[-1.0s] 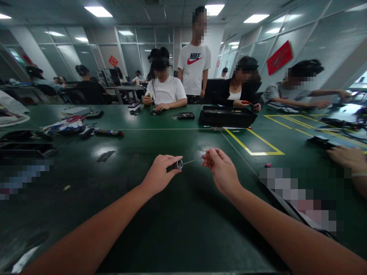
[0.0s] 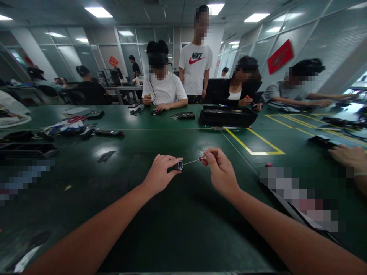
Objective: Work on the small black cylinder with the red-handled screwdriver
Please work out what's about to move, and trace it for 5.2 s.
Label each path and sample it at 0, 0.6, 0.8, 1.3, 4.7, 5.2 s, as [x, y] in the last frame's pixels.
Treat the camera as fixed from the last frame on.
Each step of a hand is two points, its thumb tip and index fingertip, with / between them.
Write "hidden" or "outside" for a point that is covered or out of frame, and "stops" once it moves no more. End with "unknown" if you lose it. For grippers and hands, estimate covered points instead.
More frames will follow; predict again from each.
small black cylinder with silver rim: [176, 167] [175, 165] [171, 159] [185, 179] hidden hidden
small round metal insert: [180, 166] [187, 176] [187, 176] [198, 188] hidden hidden
left hand: [179, 170]/[183, 159] [179, 169]/[182, 157] [177, 163]/[177, 153] [196, 189]/[193, 183] unknown
right hand: [207, 153]/[203, 155] [211, 151]/[208, 154] [212, 151]/[208, 153] [214, 151]/[210, 152] [206, 153]/[203, 155] [206, 152]/[203, 155]

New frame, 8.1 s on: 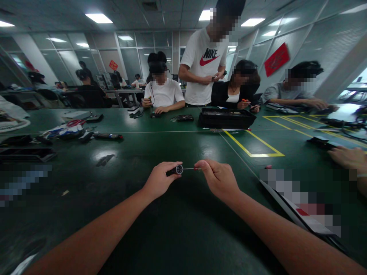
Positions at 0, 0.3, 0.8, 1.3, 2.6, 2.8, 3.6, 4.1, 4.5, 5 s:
red-handled screwdriver: [196, 169] [196, 167] [198, 169] [197, 168] [204, 159] [201, 160] [197, 161] stops
right hand: [199, 162]/[194, 169] [199, 164]/[194, 157] [200, 162]/[196, 155] [199, 161]/[195, 160] [211, 150]/[207, 154] [208, 152]/[203, 155] [202, 156]/[199, 158] [207, 160]/[198, 152] [207, 159]/[201, 151] [204, 159]/[203, 161]

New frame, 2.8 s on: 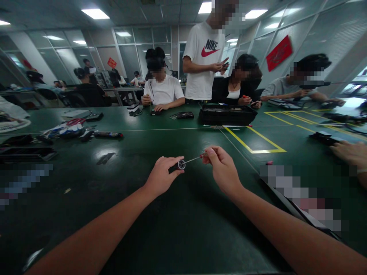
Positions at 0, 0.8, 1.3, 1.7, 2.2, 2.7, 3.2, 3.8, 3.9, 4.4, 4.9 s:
red-handled screwdriver: [201, 157] [197, 158] [195, 160] [195, 156] [195, 159] [194, 160] [195, 159] [196, 160] [196, 161] [197, 163] [201, 157]
right hand: [208, 149]/[203, 152] [201, 153]/[199, 155] [207, 156]/[197, 149] [207, 155]/[201, 148] [203, 156]/[203, 158] [203, 155]/[205, 164] [205, 156]/[198, 153] [200, 156]/[196, 152] [200, 156]/[196, 160] [199, 156]/[196, 161] [208, 148]/[204, 154]

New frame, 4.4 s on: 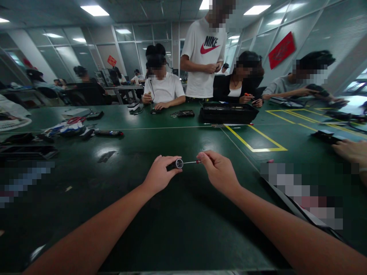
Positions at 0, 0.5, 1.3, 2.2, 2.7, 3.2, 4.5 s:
red-handled screwdriver: [197, 161] [202, 156] [198, 162] [197, 159] [200, 156] [198, 160] [204, 155]
right hand: [200, 154]/[197, 159] [209, 146]/[205, 153] [198, 154]/[203, 167] [199, 156]/[200, 154] [206, 149]/[203, 152] [198, 153]/[204, 166] [208, 147]/[205, 152]

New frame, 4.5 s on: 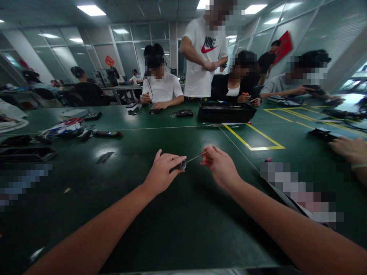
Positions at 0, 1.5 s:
small black cylinder with silver rim: [179, 167] [208, 178]
red-handled screwdriver: [202, 154] [212, 144]
left hand: [181, 169]/[186, 157] [211, 182]/[210, 176]
right hand: [206, 146]/[203, 151] [220, 141]/[216, 141]

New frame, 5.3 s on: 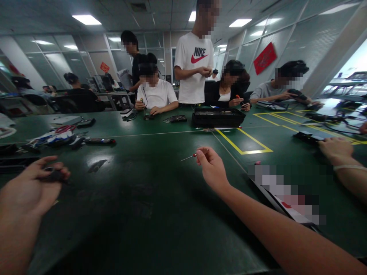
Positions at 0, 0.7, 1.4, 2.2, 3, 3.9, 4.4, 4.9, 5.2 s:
small black cylinder with silver rim: [54, 176] [166, 159] [170, 165] [171, 170] [172, 170] [171, 168] [172, 170] [168, 163] [163, 162]
red-handled screwdriver: [195, 155] [194, 156] [191, 159] [191, 163] [191, 162] [196, 158] [195, 159] [199, 157] [198, 157]
small round metal insert: hidden [169, 158] [173, 163] [175, 169] [175, 169] [174, 167] [176, 170] [177, 176] [177, 176]
left hand: [61, 167]/[68, 157] [171, 166]/[171, 154] [175, 171]/[176, 158] [175, 177]/[178, 163] [176, 176]/[179, 162] [174, 173]/[177, 161] [174, 174]/[178, 163] [173, 168]/[172, 157] [170, 166]/[169, 157]
right hand: [198, 151]/[196, 152] [199, 153]/[197, 151] [196, 156]/[193, 156] [193, 156]/[191, 161] [195, 157]/[193, 158] [201, 150]/[199, 153] [199, 153]/[196, 156] [204, 150]/[201, 153] [203, 151]/[200, 154]

